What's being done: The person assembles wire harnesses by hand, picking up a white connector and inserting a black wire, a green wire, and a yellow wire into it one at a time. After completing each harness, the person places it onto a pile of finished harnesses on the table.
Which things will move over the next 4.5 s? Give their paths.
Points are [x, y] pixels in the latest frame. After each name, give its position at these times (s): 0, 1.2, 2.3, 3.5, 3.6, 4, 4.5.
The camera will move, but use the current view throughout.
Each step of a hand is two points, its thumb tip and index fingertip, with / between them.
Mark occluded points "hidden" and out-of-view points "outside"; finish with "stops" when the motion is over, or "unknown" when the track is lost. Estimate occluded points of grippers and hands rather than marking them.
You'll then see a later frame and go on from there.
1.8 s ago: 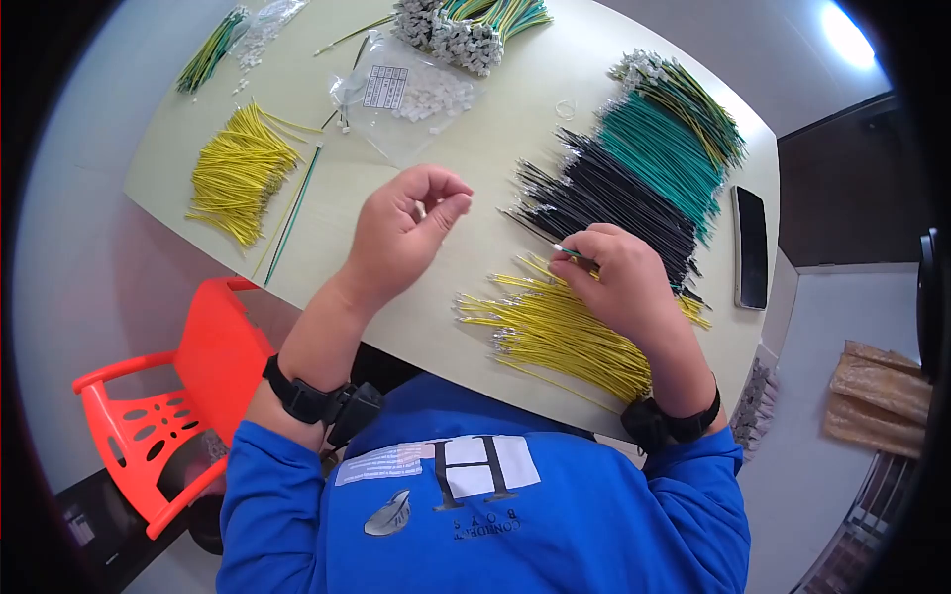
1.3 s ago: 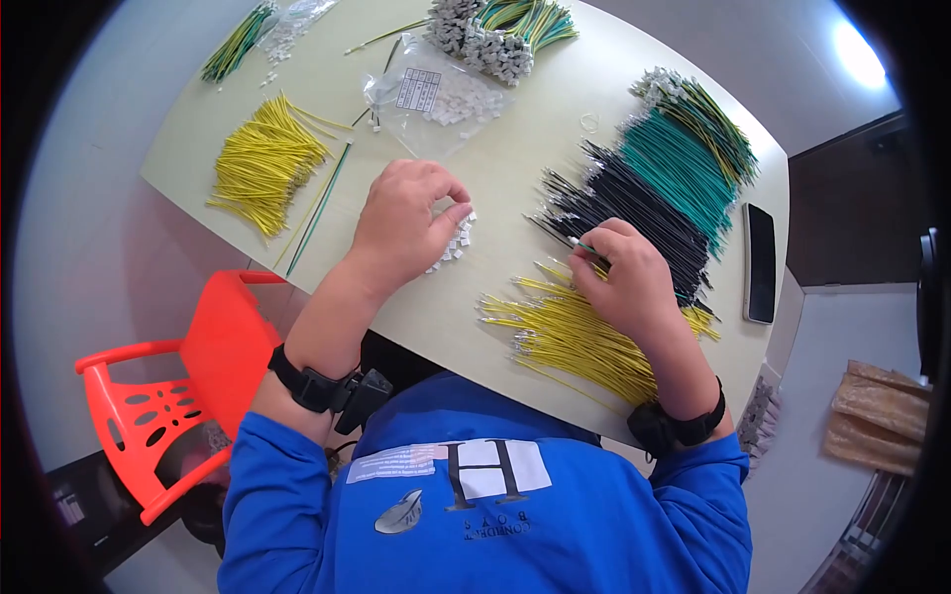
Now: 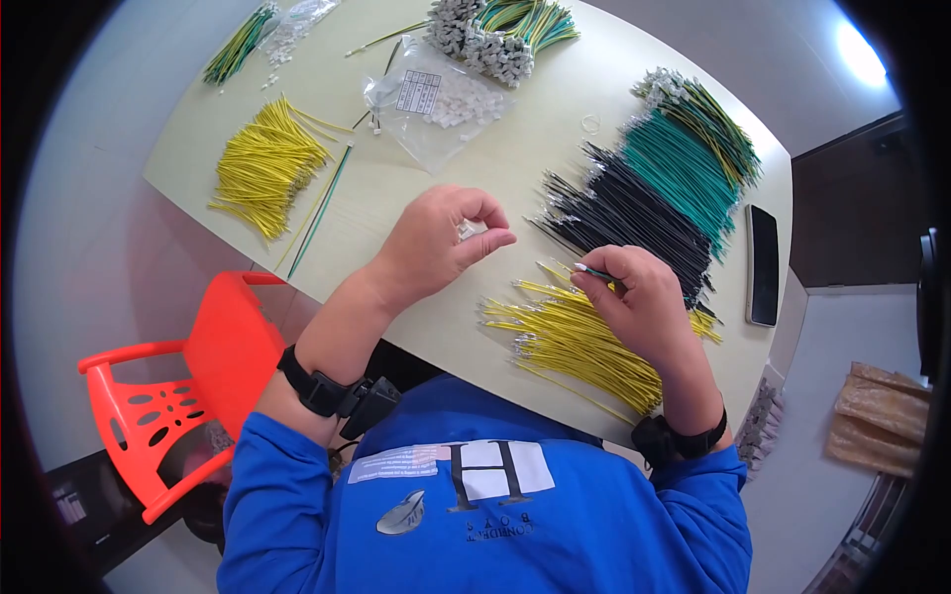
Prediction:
bunch of wire harnesses with white connectors: [594, 275] hidden [583, 273] [620, 202] [621, 202] [627, 234] [607, 270]
small white connector: [513, 235] [558, 258] [558, 266] [553, 265] [553, 264] [551, 256] [549, 254]
yellow wire: [562, 269] hidden [566, 271] [588, 276] [588, 275] [583, 269] [568, 265]
black wire: hidden hidden hidden hidden [592, 209] [589, 226] [566, 259]
left hand: [501, 240]/[496, 227] [550, 261]/[558, 249] [554, 270]/[550, 269] [547, 270]/[543, 265] [548, 268]/[543, 264] [544, 262]/[543, 257] [547, 255]/[545, 256]

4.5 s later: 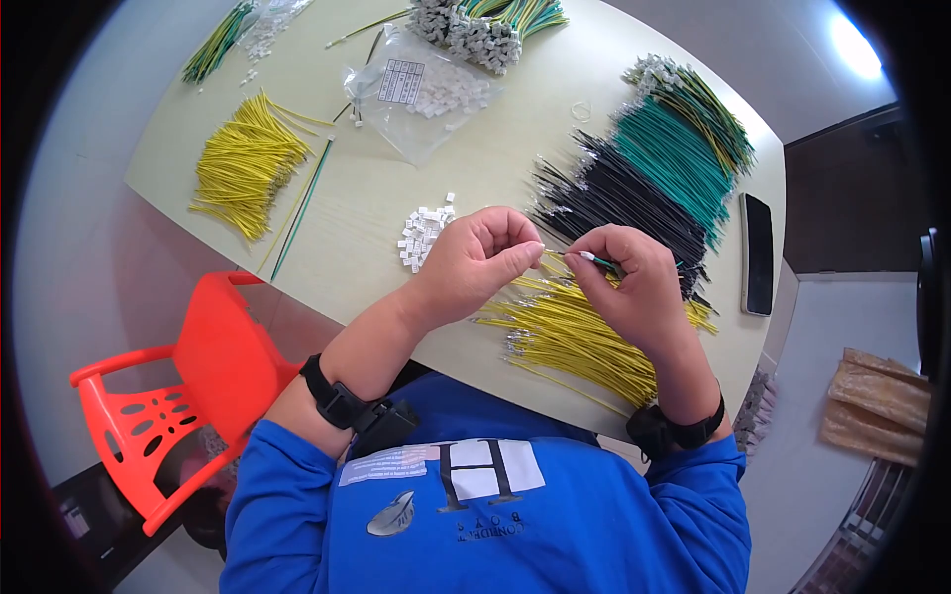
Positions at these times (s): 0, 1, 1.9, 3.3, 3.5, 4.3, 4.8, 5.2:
bunch of wire harnesses with white connectors: [602, 263] [592, 269] [582, 276] [667, 149] [654, 176] [608, 271] [600, 275] [596, 280]
yellow wire: [562, 258] [564, 275] [560, 275] [586, 273] [586, 271] [571, 269] [562, 269] [561, 271]
black wire: [559, 252] [554, 266] [556, 268] [589, 265] [586, 265] [569, 264] [559, 264] [560, 266]
green wire: hidden hidden hidden [640, 141] [627, 158] [560, 258] stops
right hand: [574, 259]/[579, 256] [566, 270]/[571, 266] [559, 269]/[566, 268] [646, 147]/[654, 146] [638, 168]/[640, 163] [577, 264]/[582, 261] [571, 268]/[579, 266] [570, 273]/[581, 271]

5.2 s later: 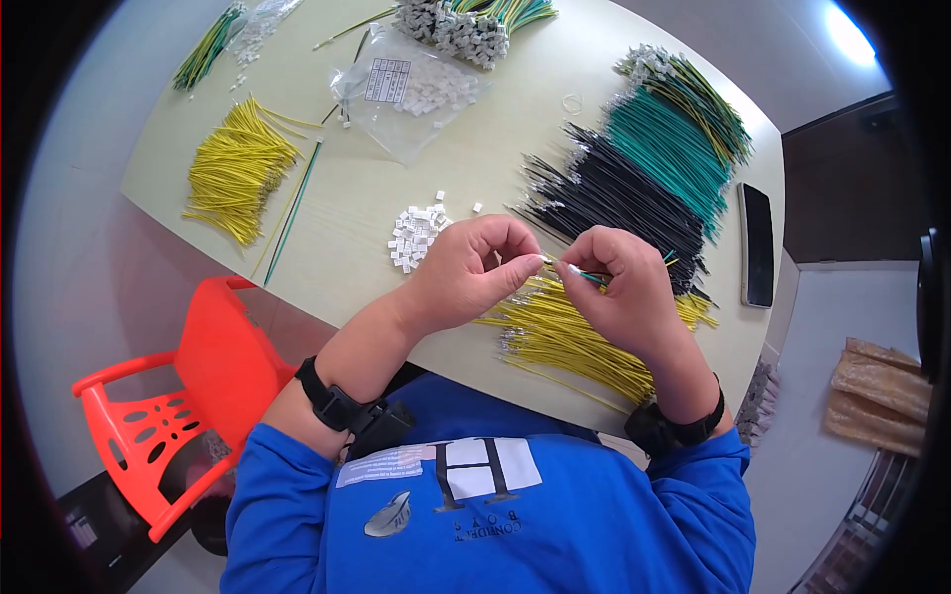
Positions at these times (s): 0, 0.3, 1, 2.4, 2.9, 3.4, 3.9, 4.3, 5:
bunch of wire harnesses with white connectors: [590, 276] [585, 278] [590, 269] [596, 240] [553, 249] [578, 229] [590, 245] [587, 245] [580, 249]
small white connector: [477, 206] [477, 206] [477, 206] hidden [475, 209] [501, 211] [522, 225] [526, 232] [527, 239]
yellow wire: hidden hidden hidden hidden hidden [541, 220] [545, 232] [546, 240] [541, 247]
left hand: [531, 267]/[532, 260] [529, 270]/[530, 263] [532, 273]/[533, 264] [489, 214]/[492, 204] [464, 205]/[454, 193] [492, 218]/[476, 207] [512, 227]/[528, 211] [517, 234]/[531, 221] [521, 243]/[533, 228]
right hand: [563, 269]/[575, 267] [558, 273]/[569, 271] [558, 268]/[567, 268] [576, 251]/[586, 240] [541, 262]/[551, 246] [561, 234]/[568, 219] [569, 245]/[569, 231] [560, 250]/[567, 243] [556, 255]/[566, 246]

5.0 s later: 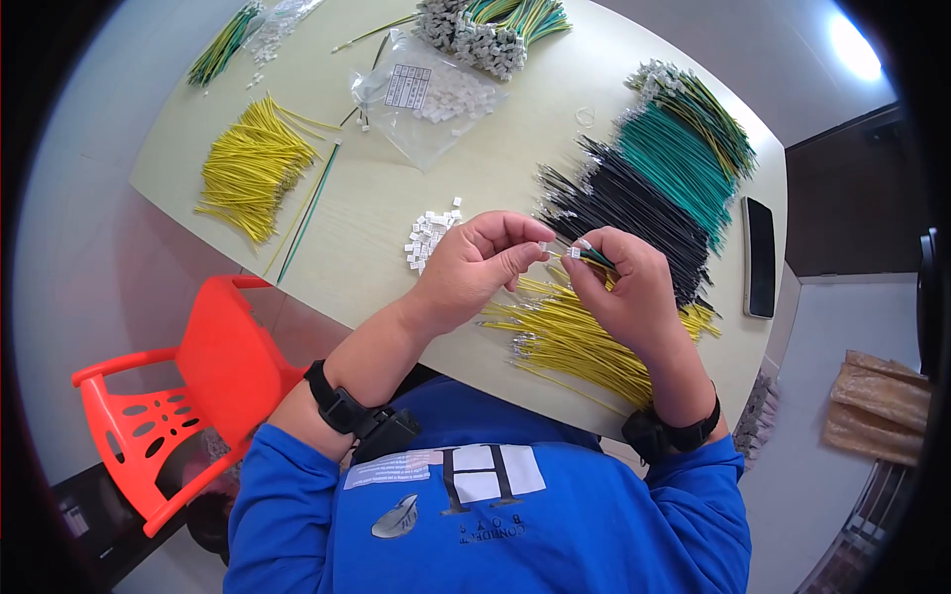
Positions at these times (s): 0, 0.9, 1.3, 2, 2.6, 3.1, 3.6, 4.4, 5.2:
bunch of wire harnesses with white connectors: [593, 257] [590, 261] [579, 265] [606, 248] [591, 258] [604, 257] [601, 258] [592, 260] [578, 269]
small white connector: [542, 247] [549, 256] [550, 261] [552, 260] [552, 266] [546, 256] [545, 255] [551, 264] [548, 265]
yellow wire: [556, 254] [558, 260] [557, 267] [573, 264] [568, 273] [565, 266] [561, 264] [560, 271] [557, 273]
left hand: [537, 250]/[548, 236] [545, 261]/[545, 257] [542, 264]/[540, 262] [542, 265]/[540, 263] [541, 273]/[542, 266] [545, 257]/[540, 257] [544, 256]/[541, 258] [543, 270]/[541, 266] [541, 270]/[537, 266]

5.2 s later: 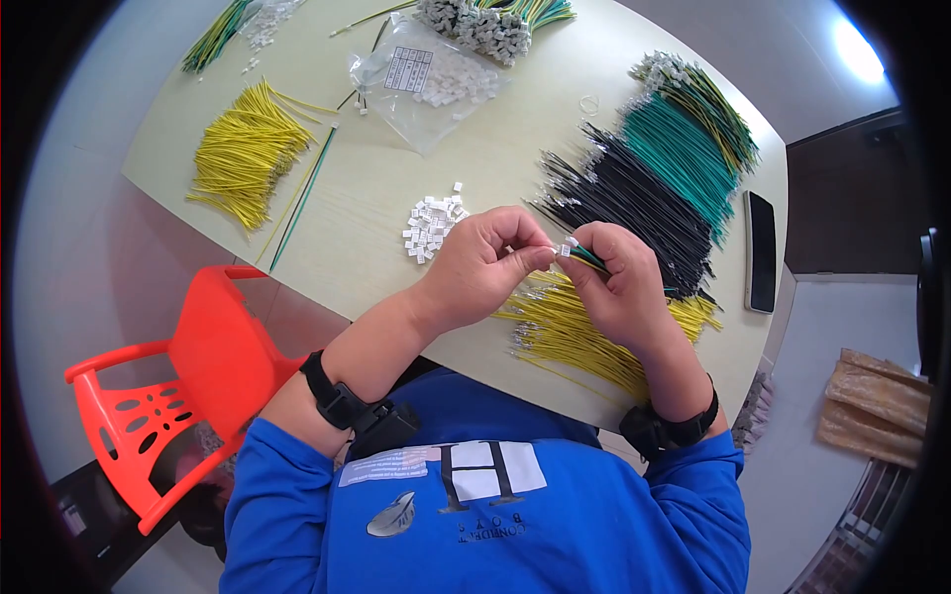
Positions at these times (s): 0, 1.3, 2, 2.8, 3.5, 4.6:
bunch of wire harnesses with white connectors: [584, 257] [665, 155] [676, 178] [611, 255] [600, 261] [592, 269]
yellow wire: [562, 261] [591, 259] [592, 258] [570, 255] [566, 259] [566, 266]
black wire: [560, 258] [588, 252] [589, 252] [569, 250] [564, 254] [566, 263]
green wire: hidden [644, 154] [640, 165] [567, 247] [563, 251] [566, 261]
right hand: [560, 260]/[573, 256] [655, 154]/[666, 154] [657, 170]/[660, 163] [587, 253]/[591, 246] [580, 259]/[584, 255] [573, 271]/[577, 261]

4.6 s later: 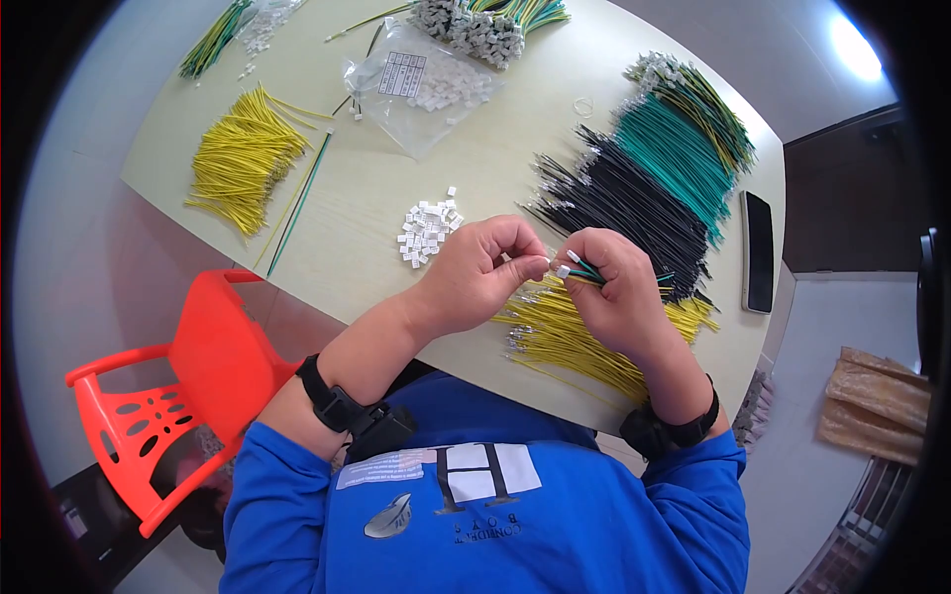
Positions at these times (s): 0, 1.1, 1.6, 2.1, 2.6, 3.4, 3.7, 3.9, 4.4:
bunch of wire harnesses with white connectors: [584, 272] [585, 253] [605, 243] [598, 256] [594, 259] stops
small white connector: [452, 192] [452, 192] [468, 174] [535, 231] [531, 238] [526, 230] [532, 234] stops
yellow wire: hidden hidden [566, 234] [556, 241] [552, 250] stops
left hand: [540, 266]/[536, 265] [444, 184]/[436, 176] [467, 181]/[460, 176] [526, 237]/[540, 219] [526, 238]/[539, 226] [524, 227]/[532, 224] [526, 234]/[536, 228] [531, 239]/[539, 230] [530, 243]/[538, 231]
right hand: [566, 274]/[569, 264] [567, 259]/[578, 248] [585, 244]/[585, 232] [572, 257]/[576, 247] [570, 257]/[574, 251] stops

